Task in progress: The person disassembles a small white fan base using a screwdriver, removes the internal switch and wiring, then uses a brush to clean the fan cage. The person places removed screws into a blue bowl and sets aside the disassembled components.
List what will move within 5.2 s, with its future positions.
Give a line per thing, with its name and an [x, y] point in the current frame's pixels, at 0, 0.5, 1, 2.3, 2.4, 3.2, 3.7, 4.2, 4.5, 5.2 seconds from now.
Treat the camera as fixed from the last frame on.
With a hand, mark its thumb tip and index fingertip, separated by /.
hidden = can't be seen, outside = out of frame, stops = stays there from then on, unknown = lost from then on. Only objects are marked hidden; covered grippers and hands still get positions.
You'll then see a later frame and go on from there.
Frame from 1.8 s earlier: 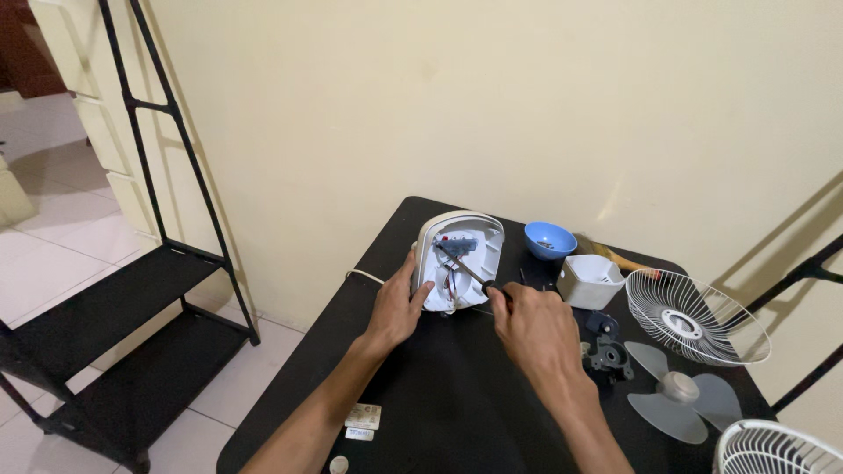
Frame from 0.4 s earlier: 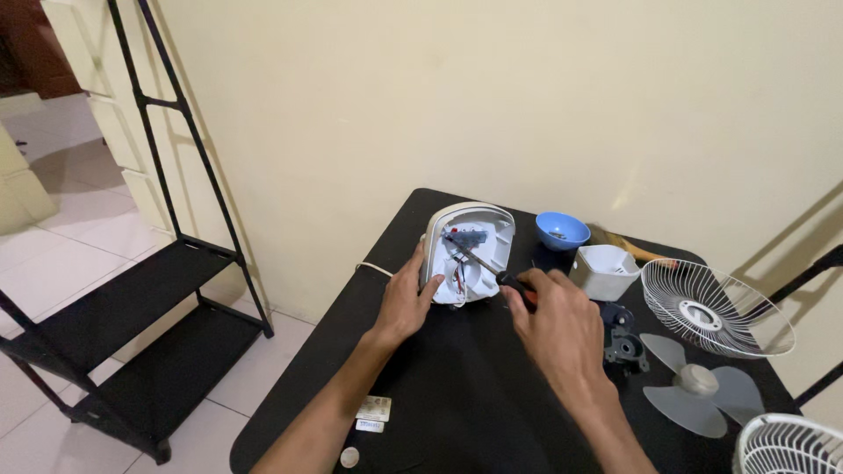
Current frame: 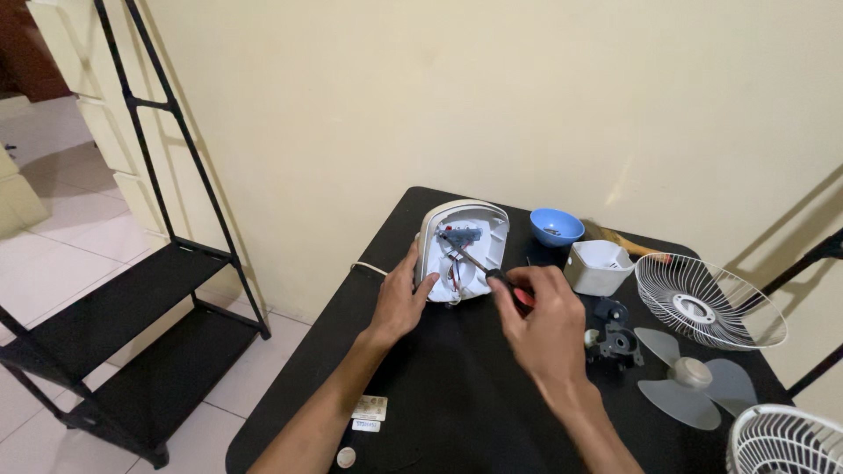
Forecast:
right hand: [495, 283]/[512, 275] [515, 278]/[521, 303] [494, 291]/[510, 269] [508, 288]/[522, 279] [516, 282]/[522, 286] [494, 297]/[516, 271] [490, 308]/[504, 278] [503, 291]/[515, 282] [487, 306]/[497, 281] [493, 303]/[507, 283]

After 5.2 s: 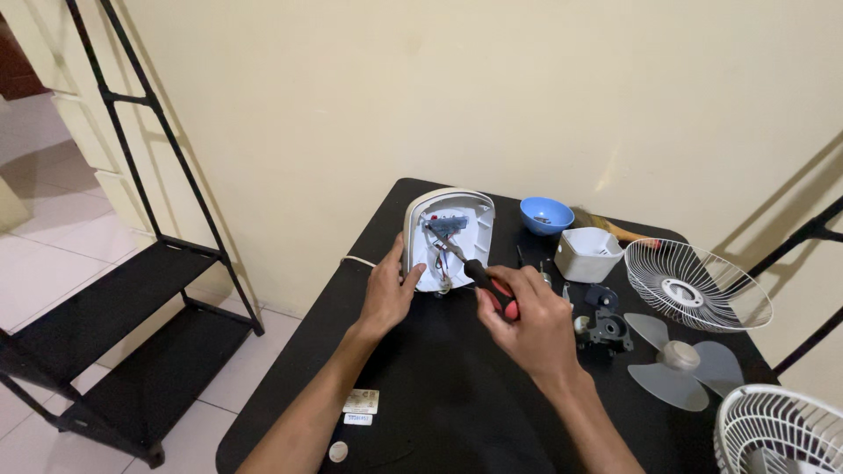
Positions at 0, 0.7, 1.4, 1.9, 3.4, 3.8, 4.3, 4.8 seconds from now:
left hand: [422, 266]/[404, 228] [421, 267]/[403, 229] [422, 265]/[403, 226] [423, 264]/[403, 226] [421, 266]/[403, 228] [420, 251]/[384, 208] [419, 228]/[421, 210] [411, 225]/[419, 211]
right hand: [479, 291]/[493, 270] [497, 277]/[510, 264] [493, 278]/[500, 267] [487, 294]/[498, 262] [491, 283]/[512, 261] [476, 292]/[487, 266] [474, 294]/[496, 274] [483, 291]/[491, 265]

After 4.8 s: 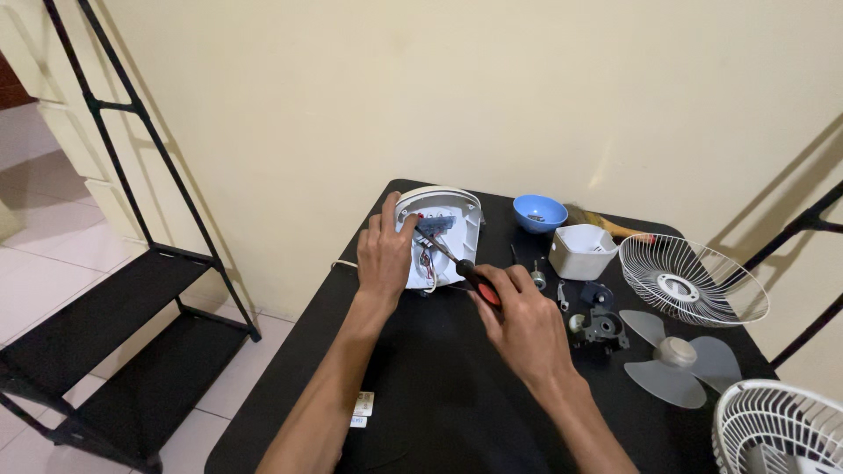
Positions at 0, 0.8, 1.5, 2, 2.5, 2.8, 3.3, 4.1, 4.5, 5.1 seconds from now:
red and black screwdriver: [465, 267] [485, 266] [538, 256] [523, 288] [528, 295] [527, 296] [527, 300] [530, 299] [520, 292] [522, 300]
small screw: hidden [419, 228] [485, 225] [542, 222] [551, 211] [533, 212] hidden hidden hidden hidden
left hand: [402, 229]/[409, 216] [416, 236]/[410, 224] [490, 248]/[490, 236] [541, 225]/[539, 215] [548, 211]/[546, 204] [536, 212]/[535, 206] [537, 214]/[535, 214] [538, 241]/[542, 223] [463, 245]/[466, 237] [408, 250]/[376, 205]
right hand: [474, 296]/[482, 269] [497, 287]/[509, 266] [540, 283]/[539, 263] [526, 309]/[523, 293] [536, 318]/[543, 298] [537, 318]/[547, 294] [532, 323]/[547, 295] [526, 315]/[548, 294] [514, 308]/[541, 288] [446, 248]/[467, 229]

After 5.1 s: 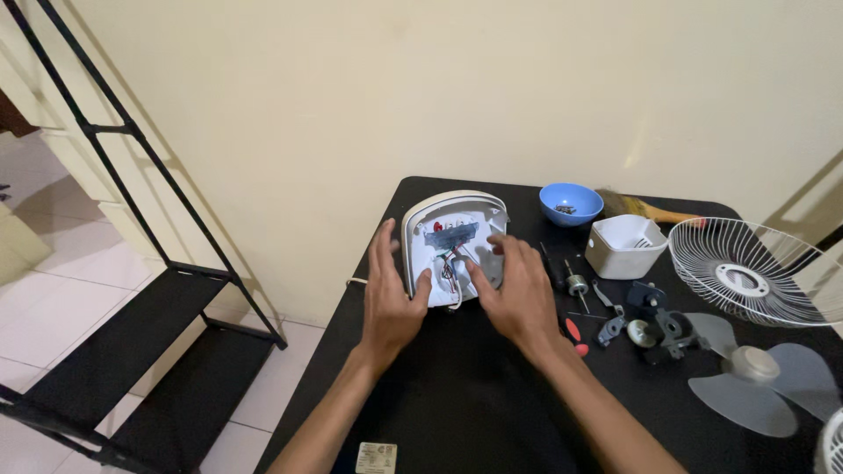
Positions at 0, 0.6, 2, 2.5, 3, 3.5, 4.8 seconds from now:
white fan base: [454, 249] [455, 244] [457, 246] [462, 250] [457, 250] [459, 249] [437, 226]
push-button switch with wires: [450, 236] [452, 235] [516, 304] [522, 320] [501, 342] [491, 348] [479, 335]
left hand: [428, 271]/[386, 223] [434, 286]/[397, 236] [435, 290]/[397, 237] [434, 291]/[401, 240] [431, 290]/[401, 247] [433, 289]/[401, 246] [409, 268]/[383, 229]
right hand: [471, 265]/[493, 240] [433, 245]/[473, 218] [500, 325]/[529, 282] [508, 340]/[540, 302] [487, 368]/[520, 310] [469, 287]/[472, 278] [484, 285]/[481, 266]

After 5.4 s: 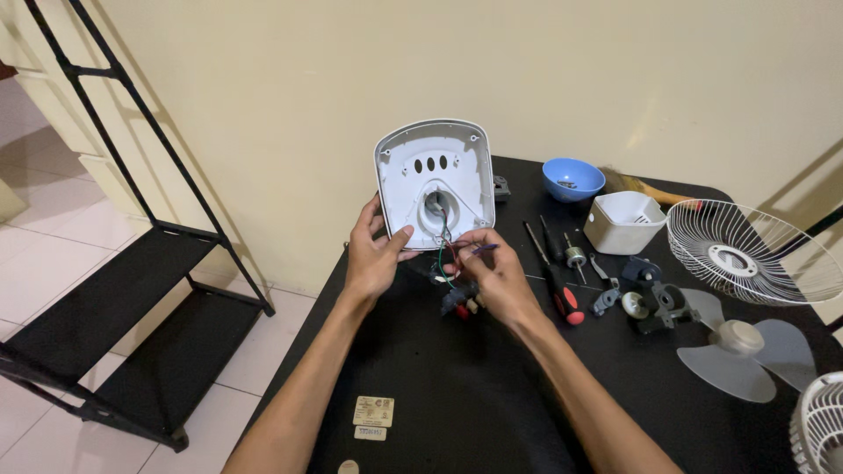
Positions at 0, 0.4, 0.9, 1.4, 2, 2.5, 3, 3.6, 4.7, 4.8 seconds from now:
white fan base: [435, 186] [450, 199] [461, 212] [458, 215] [441, 201] [444, 202] [456, 209] [458, 216] [451, 220] [451, 220]
push-button switch with wires: [458, 302] [470, 313] [483, 313] [497, 321] [491, 325] [493, 324] [495, 324] [491, 332] [449, 354] [448, 352]
left hand: [408, 229]/[386, 195] [417, 236]/[392, 194] [428, 248]/[407, 205] [424, 251]/[404, 209] [409, 235]/[398, 213] [410, 232]/[401, 212] [419, 242]/[405, 214] [417, 250]/[401, 212] [450, 281]/[437, 289] [448, 283]/[435, 288]
right hand: [463, 252]/[457, 247] [471, 252]/[460, 250] [474, 245]/[463, 249] [493, 235]/[472, 262] [490, 246]/[468, 268] [512, 246]/[474, 267] [499, 253]/[481, 262] [496, 280]/[496, 273] [457, 331]/[447, 323] [464, 317]/[456, 308]

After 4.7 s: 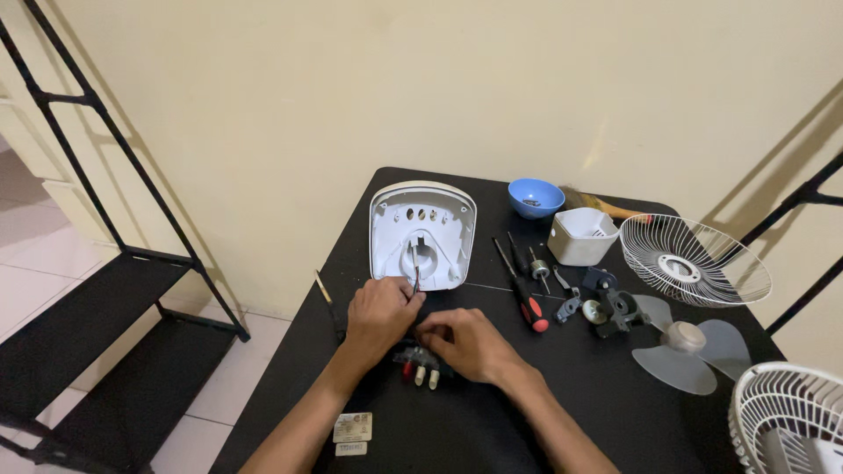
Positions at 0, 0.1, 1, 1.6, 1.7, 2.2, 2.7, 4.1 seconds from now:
white fan base: [421, 236] [421, 236] [428, 221] [426, 224] [415, 227] [393, 234] [387, 240] [450, 228]
push-button switch with wires: [423, 363] [422, 361] [414, 356] [410, 351] [411, 350] [403, 344] [402, 345] [394, 334]
left hand: [422, 293]/[410, 302] [420, 295]/[408, 301] [412, 283]/[402, 282] [405, 277]/[393, 277] [392, 281]/[382, 287] [380, 289]/[371, 293] [383, 289]/[375, 291] [403, 270]/[394, 270]
right hand: [430, 341]/[421, 333] [436, 327]/[429, 318] [456, 247]/[462, 244] [448, 261]/[461, 244] [438, 264]/[453, 255] [403, 268]/[429, 258] [400, 279]/[429, 263] [444, 272]/[460, 254]

